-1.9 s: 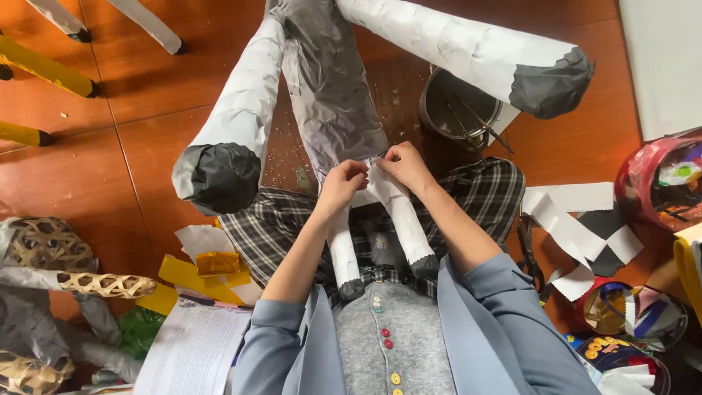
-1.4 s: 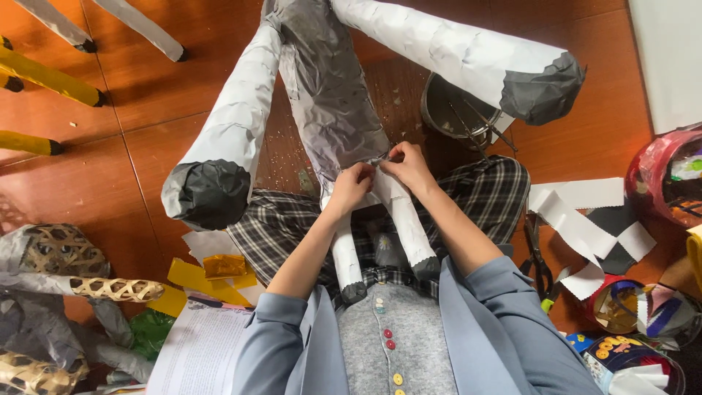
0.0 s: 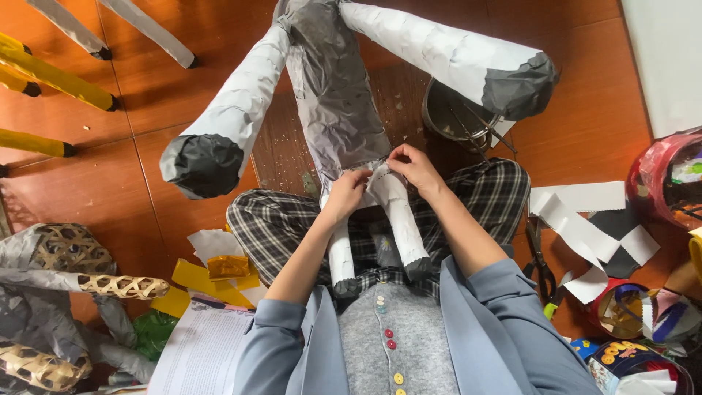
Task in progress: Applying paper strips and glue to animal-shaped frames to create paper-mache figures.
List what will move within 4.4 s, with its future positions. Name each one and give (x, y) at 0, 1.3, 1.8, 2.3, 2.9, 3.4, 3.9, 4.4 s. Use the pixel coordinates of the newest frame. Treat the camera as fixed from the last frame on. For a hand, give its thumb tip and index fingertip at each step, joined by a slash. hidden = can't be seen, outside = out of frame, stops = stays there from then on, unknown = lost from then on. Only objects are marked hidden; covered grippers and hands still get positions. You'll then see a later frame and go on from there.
white paper-mache horse: (336, 104) (341, 98) (339, 98) (339, 87) (335, 89) (335, 93) (341, 98) (339, 101)
left hand: (360, 186)/(373, 175) (359, 176)/(362, 160) (358, 171)/(356, 168) (359, 170)/(358, 166) (356, 164)/(356, 165) (359, 169)/(353, 169) (375, 192)/(388, 173) (373, 196)/(387, 173)
right hand: (385, 167)/(389, 162) (423, 134)/(429, 117) (418, 130)/(422, 118) (373, 166)/(372, 161) (375, 148)/(378, 148) (402, 128)/(400, 124) (433, 128)/(437, 120) (414, 175)/(392, 167)

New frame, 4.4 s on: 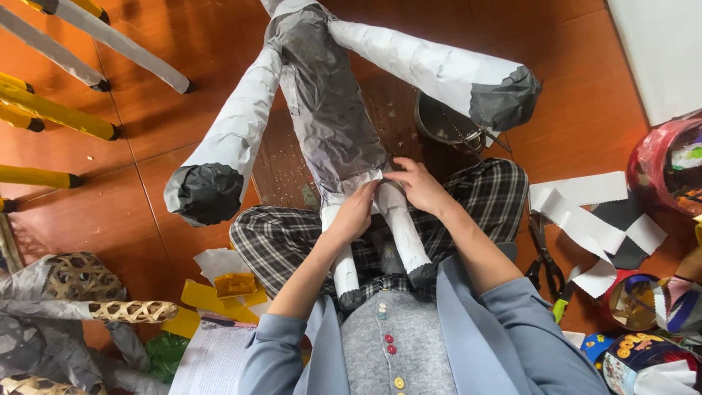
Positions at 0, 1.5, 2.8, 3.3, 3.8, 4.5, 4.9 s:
left hand: (367, 204)/(379, 181) (364, 201)/(380, 182) (362, 192)/(378, 174) (359, 200)/(372, 185) (353, 200)/(367, 179) (175, 92)/(201, 81) (230, 79)/(206, 48)
right hand: (405, 181)/(384, 174) (403, 179)/(382, 176) (399, 183)/(380, 172) (374, 181)/(378, 175) (377, 181)/(380, 174) (401, 59)/(378, 59) (414, 8)/outside

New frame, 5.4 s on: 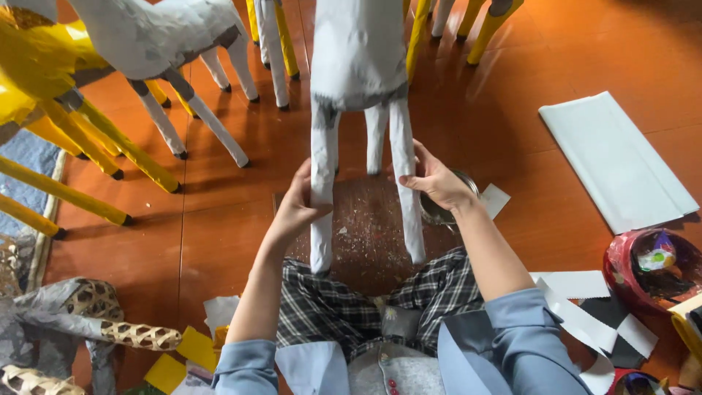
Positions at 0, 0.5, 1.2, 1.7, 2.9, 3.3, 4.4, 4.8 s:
white paper-mache horse: (360, 60) (358, 115) (346, 107) (337, 106) (670, 89) outside (354, 95) (147, 125)
left hand: (328, 210)/(308, 155) (332, 229)/(315, 195) (322, 246)/(306, 215) (333, 262)/(321, 239) (329, 268)/(325, 252) (330, 274)/(326, 263) (271, 301)/(258, 292) (177, 339)/(186, 326)
right hand: (397, 182)/(399, 135) (382, 206)/(385, 177) (377, 194)/(374, 172) (383, 189)/(376, 183) (661, 129)/(657, 119) (701, 149)/(692, 148) (400, 133)/(364, 120) (186, 200)/(194, 205)

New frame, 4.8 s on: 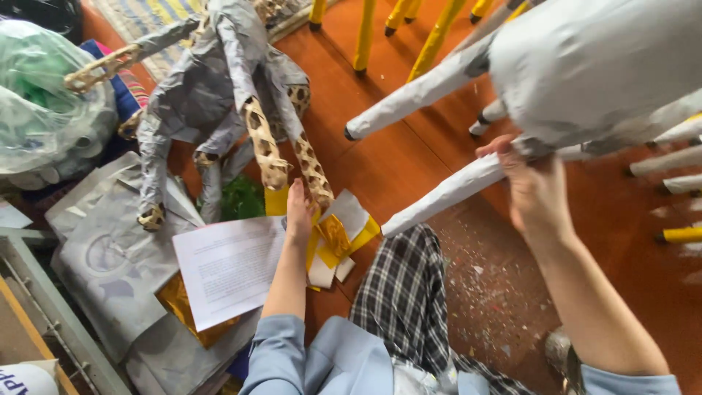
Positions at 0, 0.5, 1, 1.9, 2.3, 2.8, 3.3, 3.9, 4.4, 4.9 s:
white paper-mache horse: (603, 77) (575, 88) (566, 87) (481, 76) (463, 43) (377, 25) (378, 17) (378, 17) (378, 17) (366, 29)
bunch of gray paper-covered bamboo animal frames: (214, 88) (216, 77) (207, 52) (52, 121) (44, 129) (110, 126) (203, 86) stops
left hand: (296, 183)/(304, 181) (223, 128)/(237, 124) (236, 93)/(215, 93) (63, 142)/(72, 132) (47, 161)/(58, 153) (78, 195)/(105, 182) (139, 201)/(144, 198) (201, 230)/(207, 221) (365, 149)/(356, 135) (351, 134)/(323, 116)
right hand: (507, 148)/(497, 154) (529, 146)/(518, 154) (544, 141)/(538, 147) (429, 143)/(427, 139) (384, 117)/(383, 118) (319, 98)/(323, 92) (324, 126)/(342, 105) (473, 324)/(452, 305) (463, 260)/(458, 251) (427, 106)/(441, 98)

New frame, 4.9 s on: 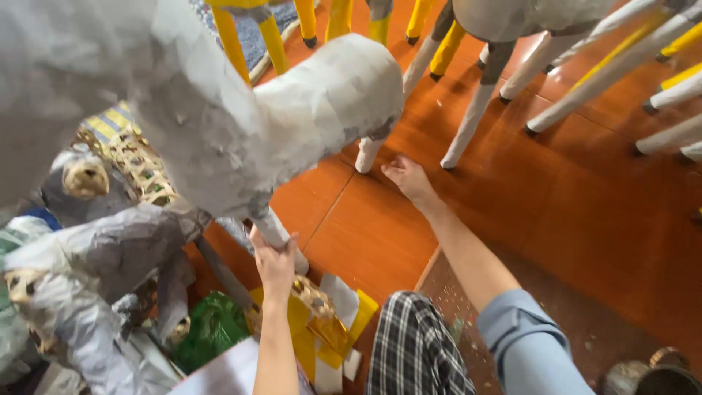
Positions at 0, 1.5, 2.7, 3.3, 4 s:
white paper-mache horse: (280, 126) (297, 126) (288, 126) (288, 126) (280, 120)
thin dark glue brush: outside outside outside outside (469, 224)
left hand: (301, 236)/(264, 224) (301, 237)/(286, 231) (461, 345)/(455, 348) (437, 334)/(442, 326) (366, 150)/(353, 137)
right hand: (381, 171)/(395, 154) (373, 151)/(387, 118) outside outside (485, 266)/(476, 252)

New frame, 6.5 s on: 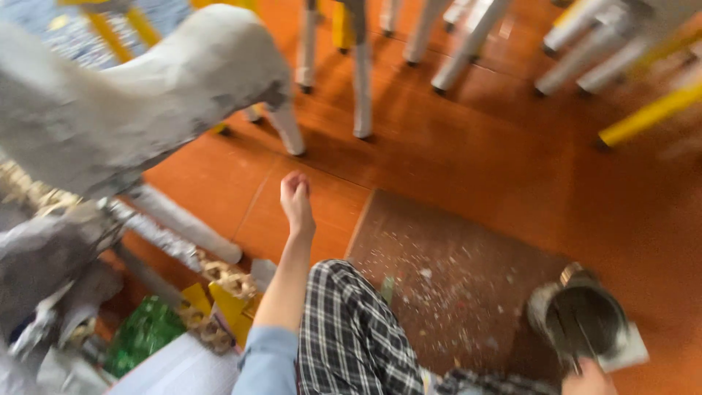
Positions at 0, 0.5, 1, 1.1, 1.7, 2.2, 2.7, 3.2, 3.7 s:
thin dark glue brush: (581, 340) (594, 323) stops
left hand: (302, 183)/(300, 174) (355, 236)/(359, 234) (366, 225)/(367, 224) (364, 225)/(366, 223) (404, 309)/(404, 303) (417, 319)/(415, 312) (419, 319)/(417, 311) (417, 320)/(414, 313) (495, 378)/(494, 375)
right hand: (577, 375)/(575, 361) (604, 358)/(604, 357) outside outside outside outside outside outside outside

